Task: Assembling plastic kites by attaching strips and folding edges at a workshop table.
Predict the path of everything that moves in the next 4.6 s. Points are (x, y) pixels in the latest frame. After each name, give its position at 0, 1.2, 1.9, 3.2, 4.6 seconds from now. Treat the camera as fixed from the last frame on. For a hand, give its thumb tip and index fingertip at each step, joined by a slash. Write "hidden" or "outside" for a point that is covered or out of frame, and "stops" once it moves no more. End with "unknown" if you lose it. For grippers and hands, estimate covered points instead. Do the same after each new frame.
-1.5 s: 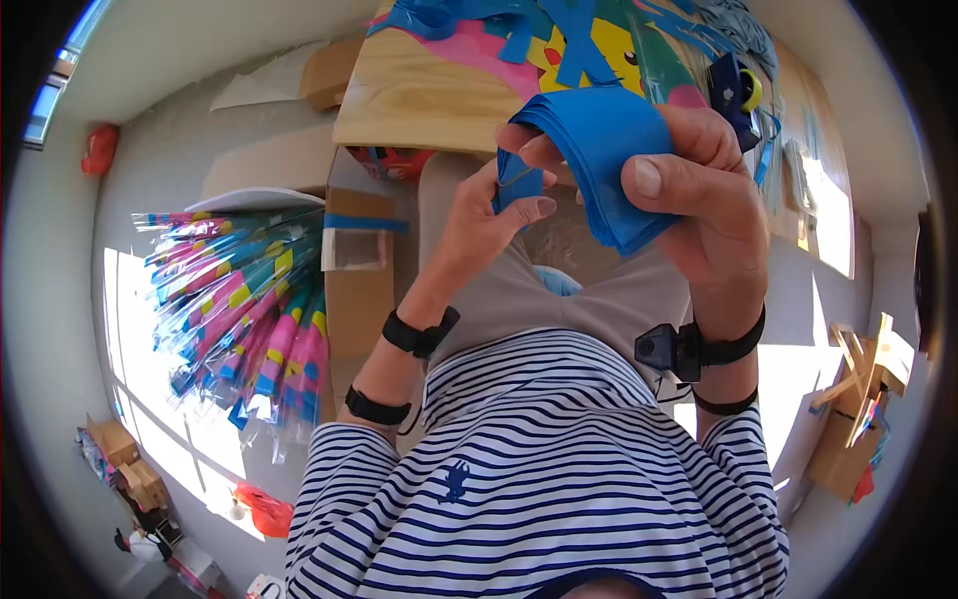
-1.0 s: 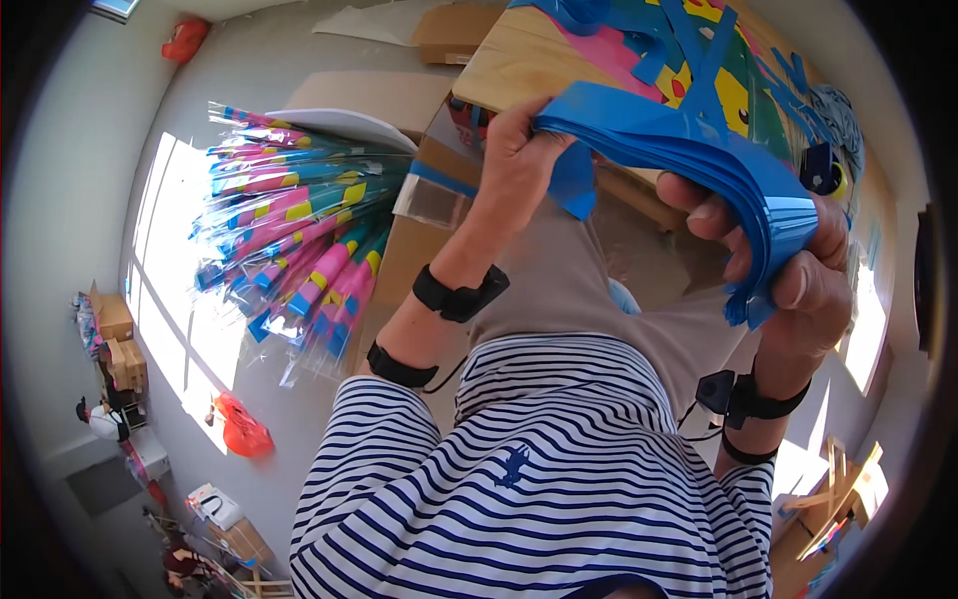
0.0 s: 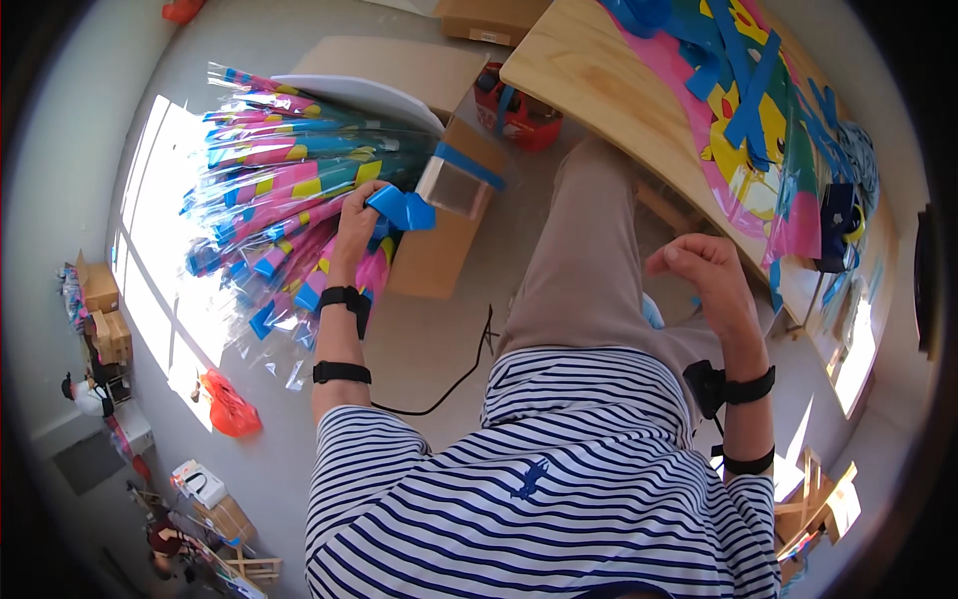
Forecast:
thick stack of blue plastic strips: (400, 208) (423, 232) (426, 232) (427, 220) (427, 220)
left hand: (383, 199)/(392, 189) (387, 216)/(400, 201) (383, 215)/(387, 199) (713, 138)/(709, 124) (746, 165)/(735, 152)
right hand: (671, 253)/(656, 263) (663, 246)/(650, 257) (665, 248)/(659, 260) (742, 157)/(752, 159) (747, 141)/(744, 150)

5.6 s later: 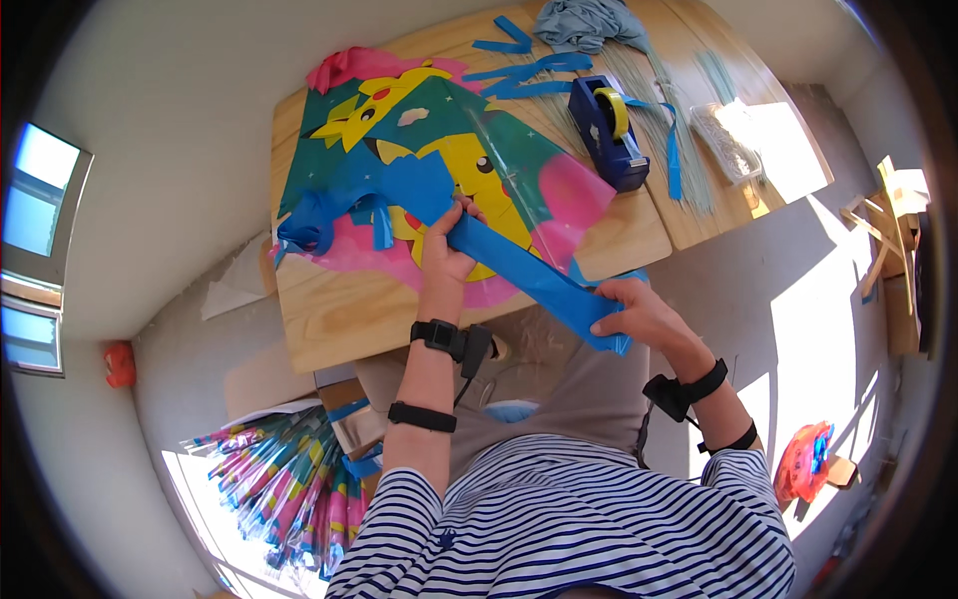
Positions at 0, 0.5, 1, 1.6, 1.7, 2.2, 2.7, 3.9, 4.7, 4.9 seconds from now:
bunch of long blue plastic strips: (501, 258) (578, 295) (717, 421) (723, 137) (691, 65) (654, 48) (661, 70) (659, 78) stops
tangled blue plastic strips: (314, 220) (314, 220) (314, 220) (314, 220) (314, 220) (314, 220) (314, 220) (321, 216) (454, 242) (429, 296)
left hand: (456, 204)/(457, 196) (413, 193)/(420, 184) (520, 257)/(533, 253) (477, 336)/(491, 336) (461, 339)/(475, 339) (452, 352)/(464, 350) (457, 345)/(465, 343) (348, 220)/(330, 199) (444, 281)/(437, 273) (391, 276)/(391, 266)
right hand: (597, 330)/(590, 308) (656, 357)/(648, 340) (813, 502)/(814, 475) outside outside (666, 91)/(673, 93) (667, 119)/(682, 121) (499, 289)/(505, 285) (474, 218)/(476, 236) (547, 194)/(543, 211)

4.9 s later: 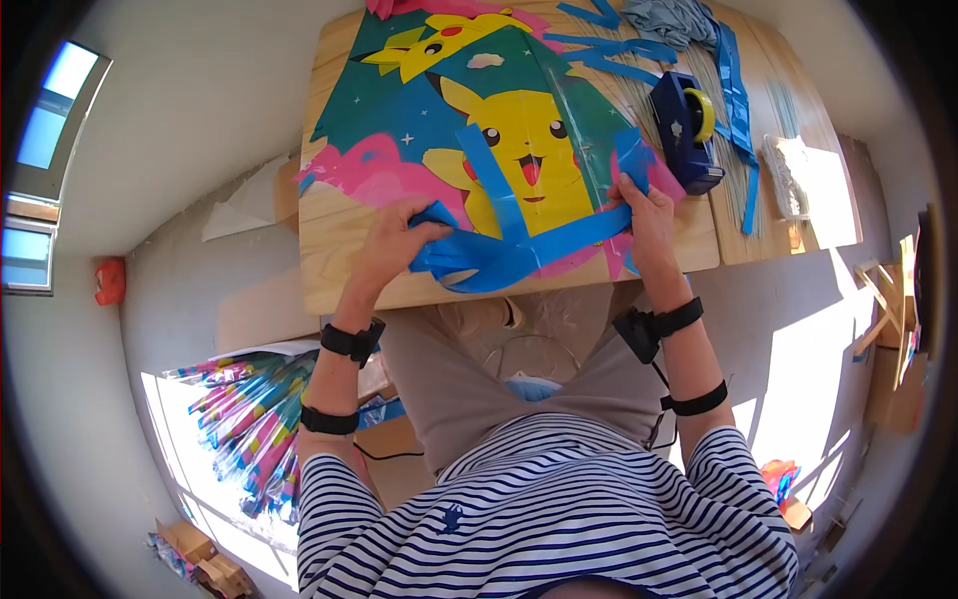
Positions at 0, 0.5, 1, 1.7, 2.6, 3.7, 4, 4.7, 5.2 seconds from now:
tangled blue plastic strips: (472, 255) (392, 121) (398, 211) (406, 267) (484, 86) stops
single blue plastic strip: (587, 229) (535, 286) (550, 4) (586, 11) stops
single blue plastic strip: hidden hidden hidden (443, 220) (540, 277) (625, 283) (532, 308) (531, 322) (532, 320)
left hand: (441, 228)/(442, 216) (367, 89)/(364, 76) (382, 212)/(376, 198) (340, 214)/(338, 207) (493, 282)/(494, 284) (512, 348)/(504, 333) (526, 315)/(523, 304) (524, 315)/(532, 285) (526, 311)/(532, 282)
right hand: (621, 177)/(612, 193) (612, 217)/(605, 239) (516, 54)/(522, 60) (531, 217)/(534, 221) (560, 342)/(552, 340) (670, 274)/(663, 274) (533, 339)/(535, 338) (519, 336)/(517, 338) (521, 335)/(518, 336)

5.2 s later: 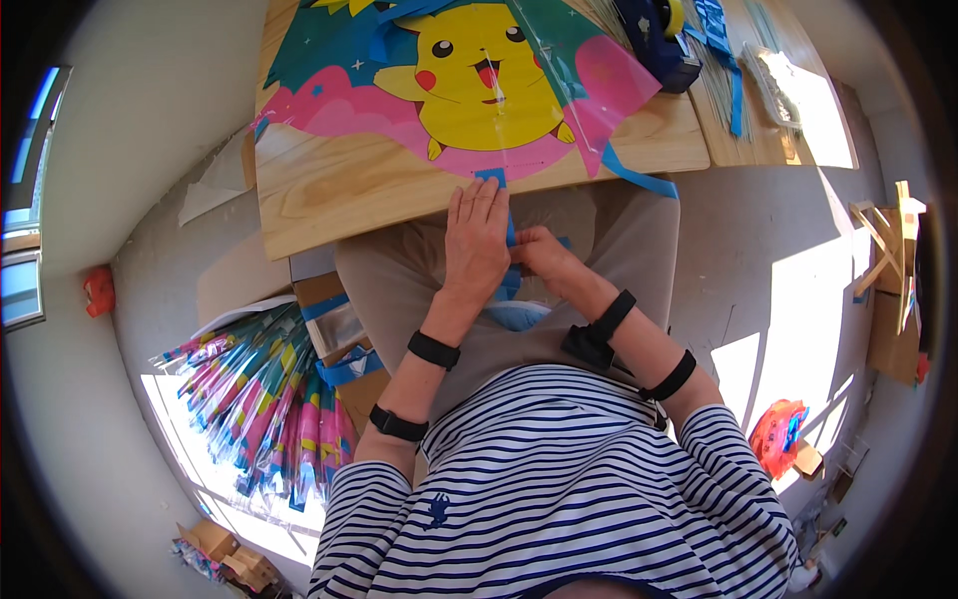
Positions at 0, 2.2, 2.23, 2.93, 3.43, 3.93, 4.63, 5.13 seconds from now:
right hand: (497, 254)/(495, 256) (492, 255)/(494, 260) (491, 255)/(494, 260) (692, 52)/(697, 57) (692, 59)/(688, 63) (695, 91)/(684, 93) (676, 86)/(672, 84) (648, 56)/(647, 59)

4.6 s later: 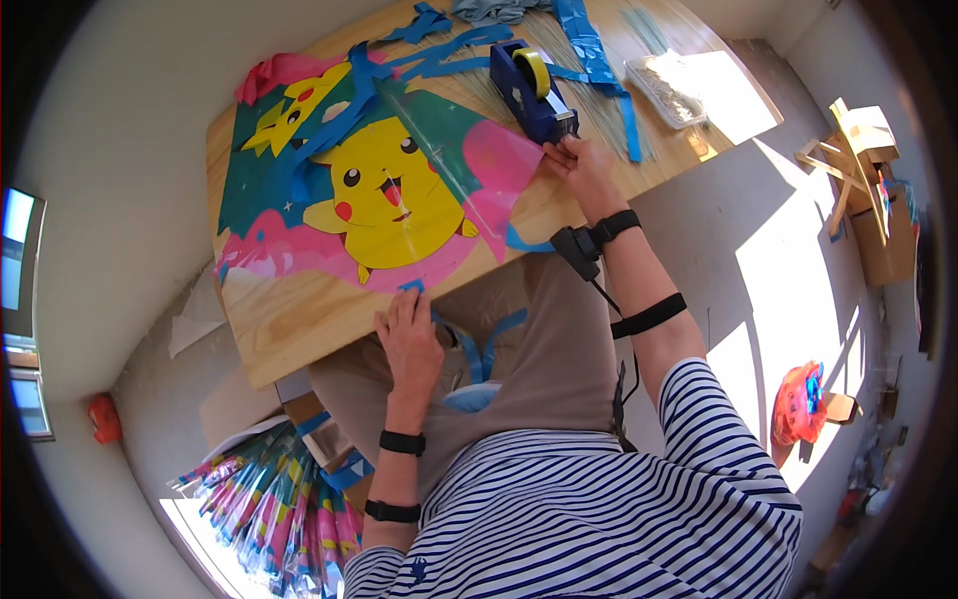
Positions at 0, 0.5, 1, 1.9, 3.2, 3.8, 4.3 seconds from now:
single blue plastic strip: (463, 337) (451, 347) (420, 294) (421, 297) (420, 289) (415, 295) (412, 296)
right hand: (566, 138)/(563, 138) (519, 129)/(520, 132) (407, 259)/(412, 262) (414, 268)/(410, 263) (408, 243)/(414, 232) (556, 94)/(567, 101) (561, 99)/(567, 107)

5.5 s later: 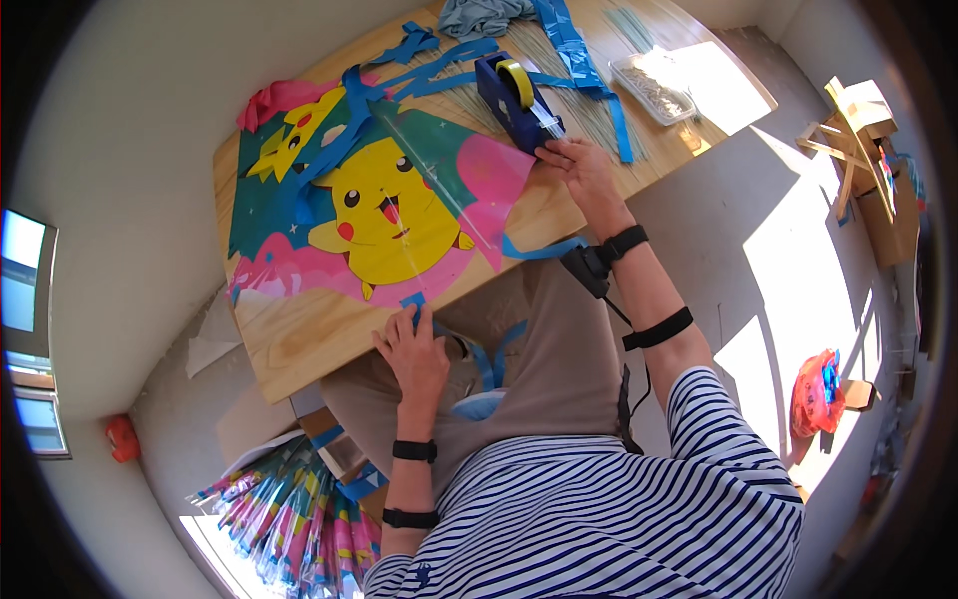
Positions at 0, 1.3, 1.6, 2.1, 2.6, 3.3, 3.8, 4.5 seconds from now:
right hand: (561, 141)/(559, 139) (431, 239)/(434, 238) (420, 267)/(420, 268) (420, 272)/(420, 271) (421, 274)/(422, 272) (422, 267)/(421, 264) (422, 259)/(422, 248) (424, 278)/(425, 264)

